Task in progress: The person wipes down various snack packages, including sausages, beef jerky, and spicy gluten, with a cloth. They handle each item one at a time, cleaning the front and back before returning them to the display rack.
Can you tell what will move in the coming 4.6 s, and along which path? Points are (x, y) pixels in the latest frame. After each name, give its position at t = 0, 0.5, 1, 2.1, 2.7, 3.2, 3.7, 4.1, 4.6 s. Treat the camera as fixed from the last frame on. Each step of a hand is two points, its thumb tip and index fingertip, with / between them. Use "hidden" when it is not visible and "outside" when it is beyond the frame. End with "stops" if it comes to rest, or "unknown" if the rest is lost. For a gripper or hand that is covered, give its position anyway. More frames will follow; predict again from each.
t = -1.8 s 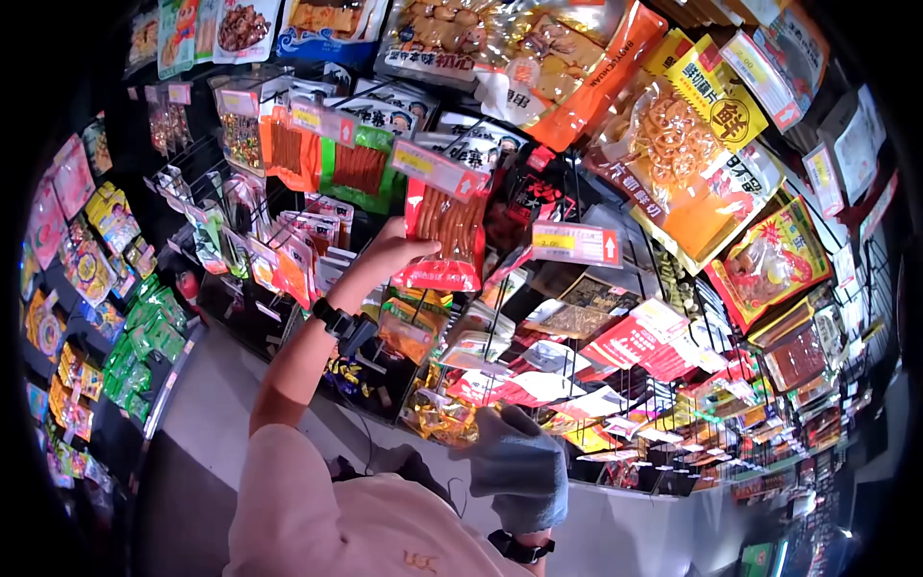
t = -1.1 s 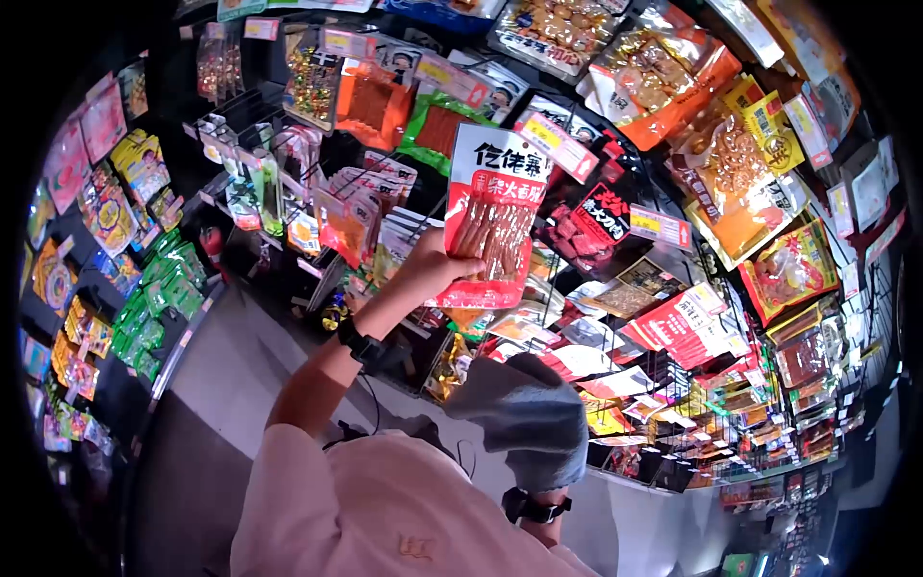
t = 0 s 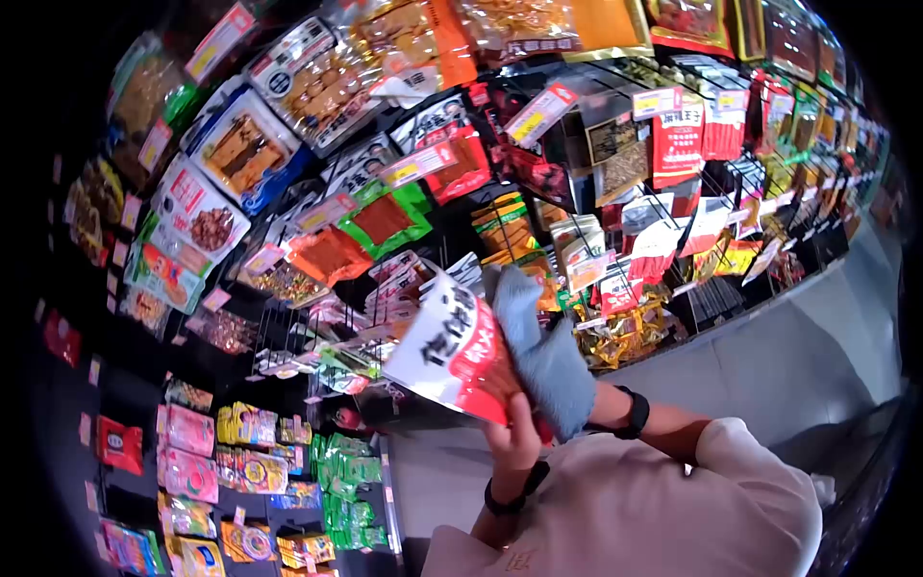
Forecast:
red and white spicy gluten packet: (464, 358) (486, 339) (488, 329) (501, 343) (443, 380) (470, 365) (486, 354) (489, 350) (457, 346)
blue-gray cloth: (545, 358) (564, 362) (559, 376) (568, 393) (527, 354) (565, 378) (557, 343) (511, 321) (549, 353)
left hand: (515, 392)/(502, 366) (526, 380)/(505, 350) (524, 370)/(519, 347) (555, 379)/(486, 340) (485, 414)/(456, 353) (492, 373)/(422, 352) (505, 391)/(504, 376) (540, 377)/(519, 358) (481, 383)/(476, 372)
right hand: (515, 368)/(513, 340) (526, 373)/(527, 331) (525, 398)/(524, 351) (521, 370)/(504, 337) (506, 352)/(489, 324) (502, 363)/(502, 335) (530, 338)/(529, 327) (497, 391)/(477, 352) (532, 413)/(520, 387)

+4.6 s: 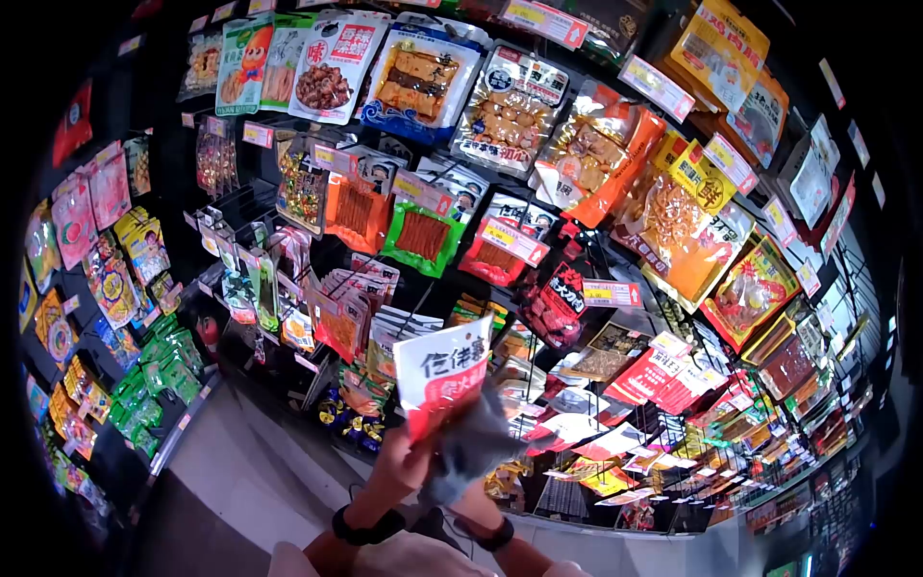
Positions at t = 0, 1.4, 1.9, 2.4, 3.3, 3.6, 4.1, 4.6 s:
red and white spicy gluten packet: (450, 389) (511, 290) (513, 260) (509, 253) stops
blue-gray cloth: (473, 444) (463, 479) (453, 444) (450, 429) (494, 472) (481, 473) stops
orange and clear snack packet: (594, 151) (594, 151) (594, 151) (594, 151) (604, 158) (608, 162) (604, 158) (611, 164)
left hand: (433, 428)/(432, 417) (479, 304)/(483, 294) (488, 267)/(485, 261) (530, 182)/(533, 166) (592, 160)/(580, 157) (595, 161)/(590, 161) (592, 155)/(586, 154) (603, 151)/(595, 160)
right hand: (425, 477)/(429, 451) (456, 494)/(461, 478) (449, 460)/(448, 449) (447, 439)/(445, 427) (481, 481)/(483, 462) (469, 482)/(474, 461) stops

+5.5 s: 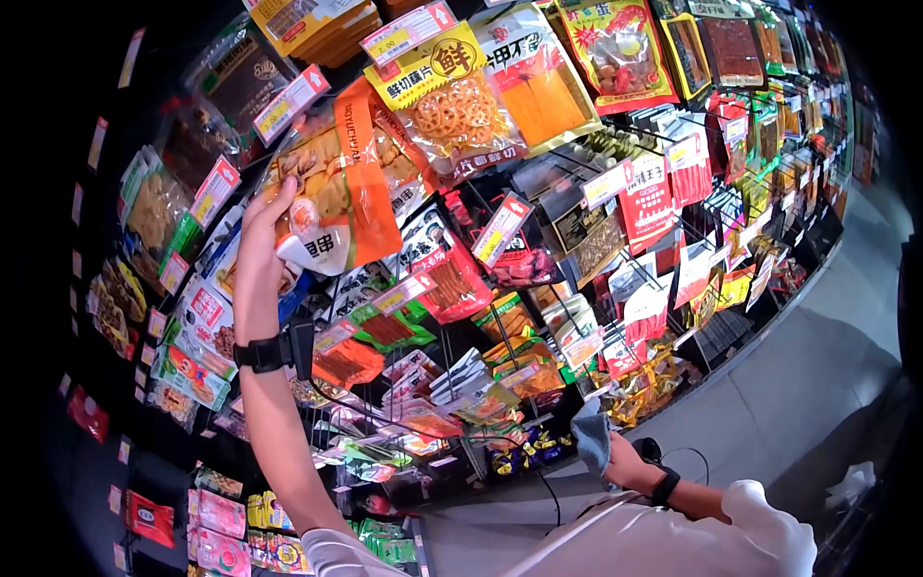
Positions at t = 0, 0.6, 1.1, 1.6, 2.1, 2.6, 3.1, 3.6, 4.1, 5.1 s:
blue-gray cloth: (591, 436) (611, 364) (526, 402) (508, 431) (576, 438) (503, 449) (475, 455) (472, 455) (511, 479) (483, 423)
orange and clear snack packet: (335, 185) (499, 338) (467, 388) (448, 407) (495, 426) (495, 464) (437, 463) (394, 482) (448, 427) (405, 374)
left hand: (288, 175)/(302, 170) (466, 379)/(477, 366) (457, 454)/(463, 433) (435, 479)/(441, 450) (455, 446)/(464, 439) (502, 473)/(488, 449) (481, 501)/(458, 463) (450, 530)/(448, 488) (472, 467)/(423, 431) (431, 427)/(410, 403)
right hand: (589, 455)/(580, 436) (563, 402)/(553, 370) (504, 475)/(492, 445) (492, 494)/(477, 455) (524, 442)/(520, 421) (486, 449)/(475, 425) (466, 484)/(450, 460) (469, 507)/(444, 488) (472, 445)/(476, 431) (481, 451)/(450, 416)

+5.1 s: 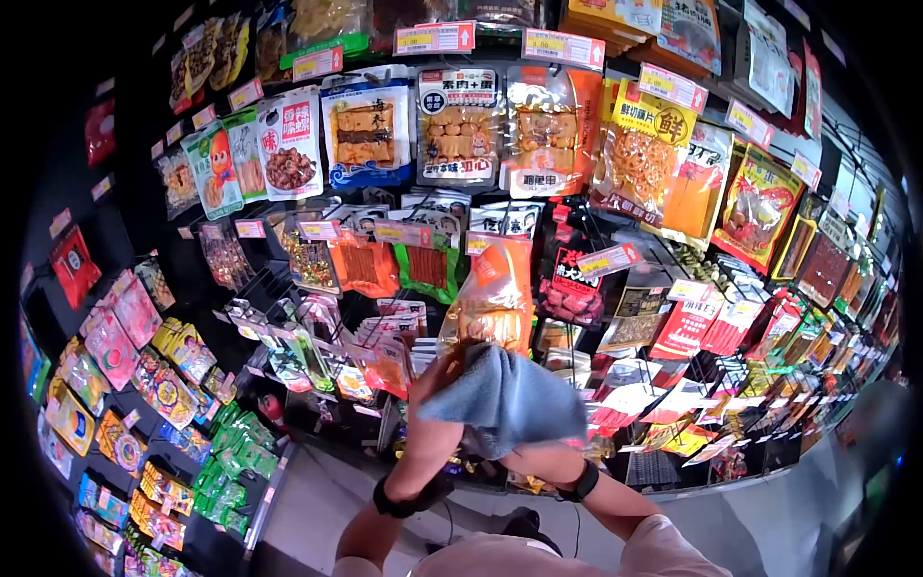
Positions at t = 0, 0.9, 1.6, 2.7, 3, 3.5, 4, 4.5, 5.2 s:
blue-gray cloth: (505, 401) (642, 251) (627, 128) (639, 142) (650, 143) (634, 180) (538, 459) (473, 490) (314, 556)
orange and clear snack packet: (490, 314) (561, 157) (548, 157) (552, 143) (553, 146) (547, 138) (546, 152) stops
left hand: (473, 374)/(470, 342) (515, 153)/(525, 152) (504, 128)/(515, 112) (488, 113)/(494, 109) (491, 116)/(497, 111) (489, 112)/(493, 105) (522, 483)/(526, 479) (496, 532)/(489, 526) (338, 561)/(334, 563)
right hand: (483, 424)/(481, 377) (689, 182)/(658, 171) (665, 66)/(637, 54) (685, 86)/(664, 78) (689, 89)/(679, 82) (681, 126)/(660, 111) (567, 448)/(538, 440) (478, 519)/(473, 501) outside/(319, 568)

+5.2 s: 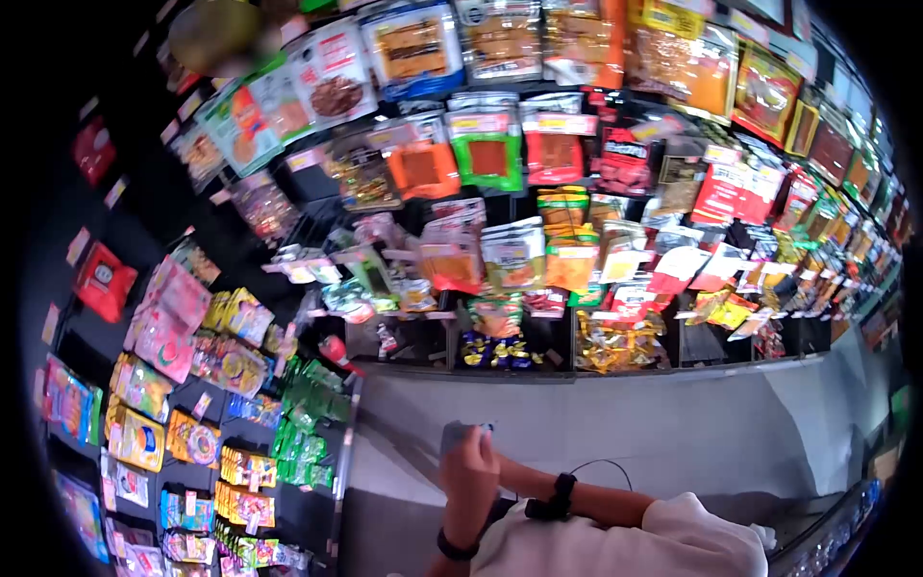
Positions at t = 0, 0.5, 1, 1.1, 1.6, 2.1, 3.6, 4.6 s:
blue-gray cloth: (459, 440) (332, 404) (329, 288) (347, 271) (372, 250) (404, 299) (366, 299) (326, 213)
clear pack of foil-wrapped beef jerky: (361, 173) (361, 173) (361, 173) (361, 173) (366, 170) (372, 172) (350, 199) (318, 185)
left hand: (488, 433)/(482, 438) (341, 421)/(342, 421) (299, 286)/(303, 280) (295, 253)/(299, 246) (343, 189)/(341, 183) (355, 185)/(356, 178) (340, 209)/(343, 207) (318, 224)/(320, 221)
right hand: (469, 464)/(460, 456) (338, 416)/(332, 411) (318, 287)/(320, 273) (336, 269)/(338, 256) (378, 255)/(392, 239) (400, 287)/(417, 271) (274, 318)/(278, 310) (324, 235)/(328, 215)

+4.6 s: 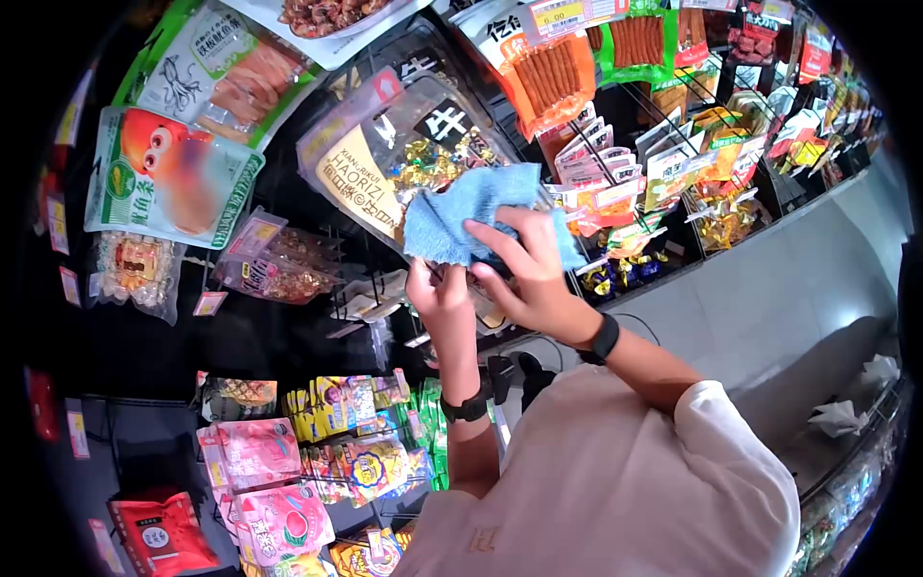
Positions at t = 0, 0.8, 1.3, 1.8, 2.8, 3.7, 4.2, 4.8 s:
blue-gray cloth: (476, 216) (560, 180) (533, 229) (507, 308) (452, 313) (623, 379) (620, 314) (609, 233)
clear pack of foil-wrapped beef jerky: (418, 166) (495, 198) (482, 275) (455, 301) (430, 349) (528, 271) (561, 245) (519, 278)
left hand: (459, 246)/(455, 238) (491, 263)/(476, 245) (436, 314)/(435, 303) (496, 335)/(493, 297) (467, 336)/(500, 334) (465, 290)/(482, 283) (504, 318)/(496, 274) (444, 304)/(449, 301)
right hand: (494, 262)/(488, 219) (560, 225)/(547, 195) (564, 237)/(545, 221) (519, 366)/(497, 339) (480, 357)/(447, 322) (554, 284)/(526, 279) (592, 294)/(594, 255) (608, 239)/(596, 236)

